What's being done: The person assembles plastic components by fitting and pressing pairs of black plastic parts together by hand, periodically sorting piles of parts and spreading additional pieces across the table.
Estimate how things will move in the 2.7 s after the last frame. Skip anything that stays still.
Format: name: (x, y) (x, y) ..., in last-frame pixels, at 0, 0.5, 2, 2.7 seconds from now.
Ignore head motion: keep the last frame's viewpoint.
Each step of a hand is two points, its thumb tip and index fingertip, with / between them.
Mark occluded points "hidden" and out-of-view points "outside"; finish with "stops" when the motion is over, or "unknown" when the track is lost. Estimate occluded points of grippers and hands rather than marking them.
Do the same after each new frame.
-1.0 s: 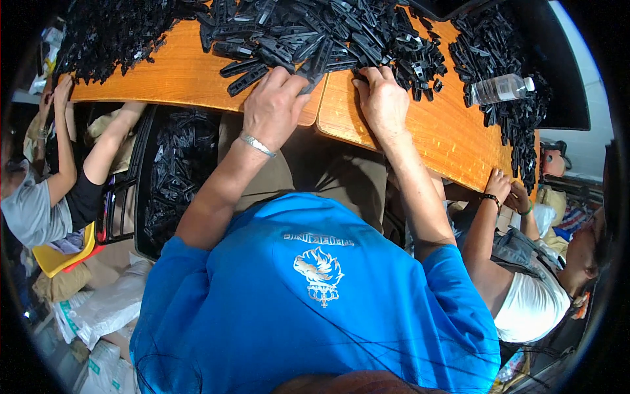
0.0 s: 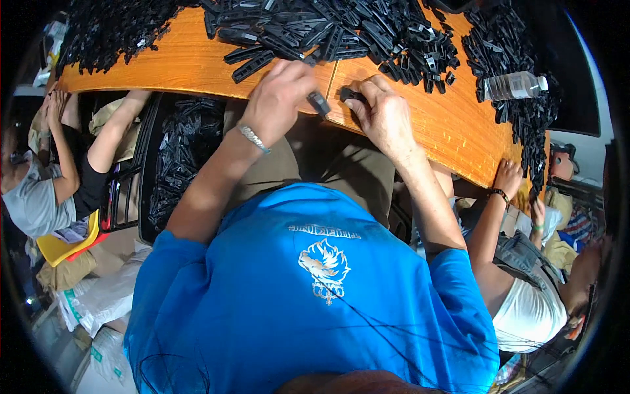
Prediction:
long black plastic clip body: (317, 101) (328, 94) hidden hidden
long black plastic clip body: hidden (304, 60) (323, 72) (336, 87)
small black plastic clip piece: hidden hidden (391, 78) (361, 87)
left hand: (301, 92)/(308, 85) (318, 104)/(316, 91) (317, 86)/(309, 81) (325, 90)/(332, 76)
right hand: (350, 104)/(356, 92) (354, 101)/(357, 87) (380, 81)/(399, 77) (356, 97)/(361, 82)

